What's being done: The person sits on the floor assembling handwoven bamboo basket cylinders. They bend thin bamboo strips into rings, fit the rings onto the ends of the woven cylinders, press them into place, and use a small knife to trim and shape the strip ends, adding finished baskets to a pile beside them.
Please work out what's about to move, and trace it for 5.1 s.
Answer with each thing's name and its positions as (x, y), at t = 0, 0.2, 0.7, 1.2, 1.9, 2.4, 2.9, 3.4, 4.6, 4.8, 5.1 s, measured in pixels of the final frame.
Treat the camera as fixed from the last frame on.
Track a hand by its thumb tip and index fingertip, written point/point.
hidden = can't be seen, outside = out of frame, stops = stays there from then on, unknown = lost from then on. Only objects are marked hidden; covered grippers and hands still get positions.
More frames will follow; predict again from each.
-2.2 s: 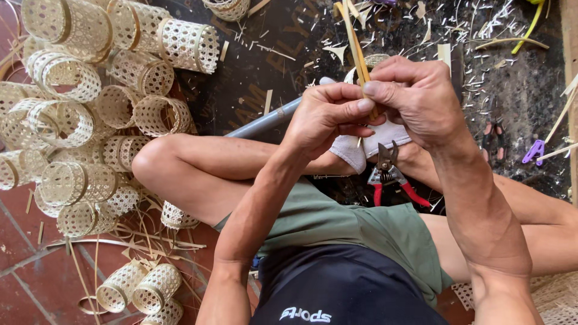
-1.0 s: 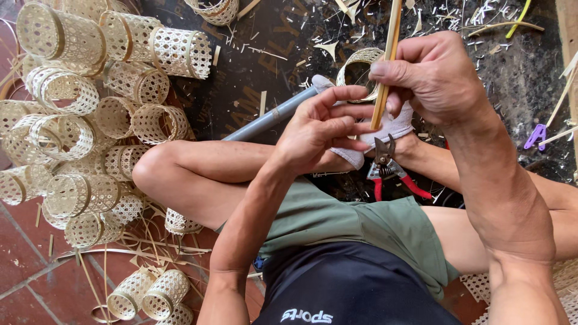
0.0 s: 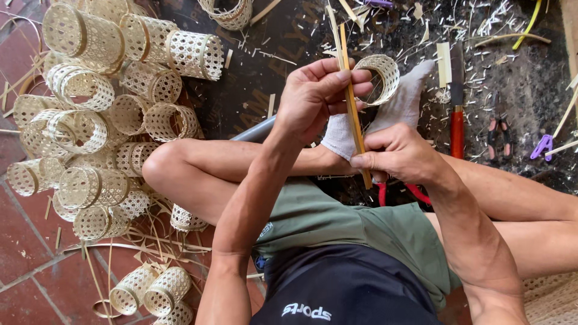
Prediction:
thin golden bamboo strip: (350, 99) (347, 98) (338, 109) (337, 112) (389, 72) (476, 128) (484, 146) (426, 99) (331, 73) (474, 75) (404, 108)
curved thin bamboo strip: (353, 108) (349, 107) (339, 120) (336, 117) (384, 133) (409, 193) (419, 192) hidden hidden (250, 73) (288, 59)
red-handled pruning shears: (394, 188) (394, 188) (394, 188) (394, 188) (389, 171) (487, 169) (473, 181) (514, 108) (538, 122) stops
left hand: (343, 69)/(352, 64) (337, 71)/(348, 64) (324, 62)/(333, 56) (328, 54)/(339, 53) (373, 92)/(387, 99) (410, 149)/(421, 161) (434, 158)/(439, 173) (417, 99)/(417, 111) (335, 16)/(330, 13) (307, 24)/(301, 25) (311, 62)/(306, 44)
right hand: (357, 162)/(359, 168) (353, 163)/(357, 169) (348, 177)/(350, 180) (342, 166)/(345, 167) (379, 197)/(399, 163) (442, 170)/(466, 141) (428, 169)/(452, 147) (485, 122)/(509, 102) (364, 54)/(355, 58) (460, 77)/(448, 79) (456, 109)/(445, 107)

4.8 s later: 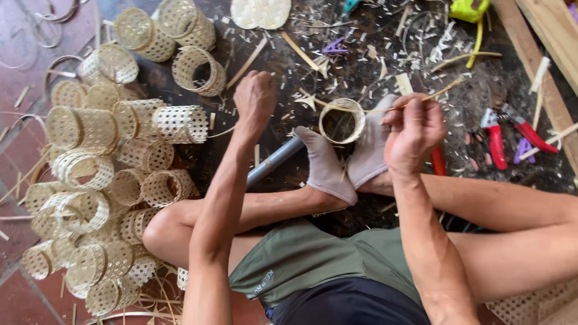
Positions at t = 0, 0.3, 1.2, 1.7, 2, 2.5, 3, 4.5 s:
thin golden bamboo strip: (424, 98) (373, 136) (357, 161) (354, 167) (358, 168) (361, 183) (289, 175) (379, 171)
curved thin bamboo strip: (226, 132) (251, 118) stops
small black and pink pliers: (475, 144) (475, 144) (490, 131) (384, 180) (380, 185) (382, 198) (375, 200) (475, 140)
left hand: (273, 77)/(268, 78) (280, 111)/(272, 97) (340, 169)/(347, 159) (345, 176)/(350, 161) (350, 180)/(355, 163) (352, 194)/(355, 180) (345, 190)/(346, 181) (289, 169)/(301, 161)
right hand: (413, 102)/(404, 105) (420, 129)/(410, 129) (469, 144)/(480, 134) (390, 207)/(382, 181) (390, 208)/(385, 188) (388, 225)/(381, 213) (393, 225)/(385, 213) (444, 141)/(431, 143)

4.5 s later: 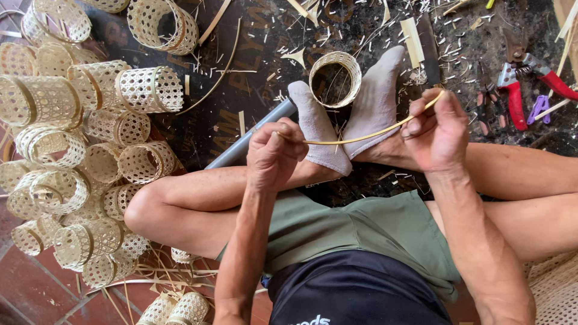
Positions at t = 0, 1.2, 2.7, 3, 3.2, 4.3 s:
thin golden bamboo strip: (375, 135) (449, 100) (444, 96) (452, 97) (452, 97) (343, 78)
woven bamboo cylinder: (335, 79) (339, 85) (343, 93) stops
left hand: (274, 136)/(286, 127) (346, 114)/(350, 107) (351, 85)/(343, 84) (344, 76)/(341, 79) (325, 75)/(336, 66) (332, 140)/(340, 128)
right hand: (451, 98)/(435, 100) (556, 102)/(533, 103) (558, 77)/(534, 83) (574, 74)/(547, 80) (576, 76)/(547, 83) (363, 149)/(360, 128)

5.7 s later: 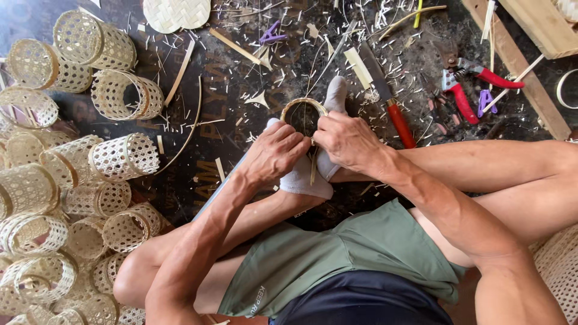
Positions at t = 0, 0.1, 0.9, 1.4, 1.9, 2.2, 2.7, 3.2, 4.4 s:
left hand: (300, 158)/(307, 143) (301, 155)/(308, 139) (307, 149)/(309, 139) (307, 156)/(309, 143) (303, 156)/(308, 140) (306, 153)/(311, 139) (304, 151)/(311, 135) (302, 143)/(306, 129) (305, 138)/(312, 135)

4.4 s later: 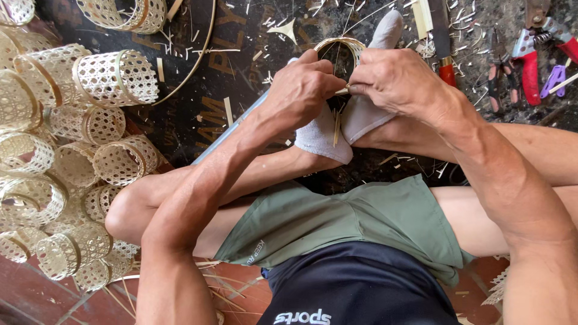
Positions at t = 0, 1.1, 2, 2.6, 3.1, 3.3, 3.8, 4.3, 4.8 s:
thin golden bamboo strip: (338, 40) (335, 43) (333, 47) (330, 45) (330, 39) (332, 38) (338, 43) (334, 81) (330, 83)
woven bamboo cylinder: (340, 63) (339, 69) (334, 70) (330, 69) (332, 64) (333, 64) (334, 69) (340, 53) (340, 56)
left hand: (333, 90)/(342, 88) (345, 108)/(342, 103) (335, 95)/(331, 94) (331, 92)/(327, 90) (336, 89)/(334, 91) (337, 90)/(334, 91) (333, 101)/(333, 97) (302, 87)/(311, 71) (314, 78)/(303, 52)
right hand: (351, 91)/(356, 85) (378, 90)/(363, 87) (354, 93)/(360, 86) (352, 88)/(348, 74) (352, 91)/(353, 76) (354, 86)/(355, 80) (345, 93)/(350, 93) (361, 85)/(356, 75) (340, 94)/(345, 85)

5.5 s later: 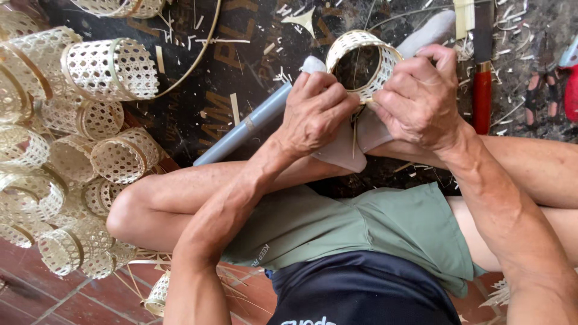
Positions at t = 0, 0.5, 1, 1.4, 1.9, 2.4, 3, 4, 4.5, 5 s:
thin golden bamboo strip: (361, 99) (361, 102) (374, 102) (359, 214) (371, 243) (361, 235) (366, 246) (353, 225) (360, 219) (361, 215)
woven bamboo cylinder: (363, 66) (360, 71) (372, 71) (360, 241) (368, 265) (359, 258) (359, 264) (347, 213) (354, 211) (357, 209)
left hand: (350, 111)/(357, 99) (352, 113)/(356, 102) (363, 112)/(368, 100) (352, 217)/(357, 201) (363, 250)/(368, 238) (345, 239)/(351, 226) (353, 251)/(357, 239) (339, 240)/(330, 226) (348, 230)/(342, 215) (354, 226)/(352, 212)
right hand: (371, 103)/(379, 96) (372, 109)/(378, 103) (385, 105)/(389, 99) (373, 210)/(369, 202) (410, 257)/(391, 230) (398, 243)/(389, 220) (395, 246)/(388, 229) (371, 232)/(370, 220) (377, 226)/(381, 215) (369, 222)/(375, 216)

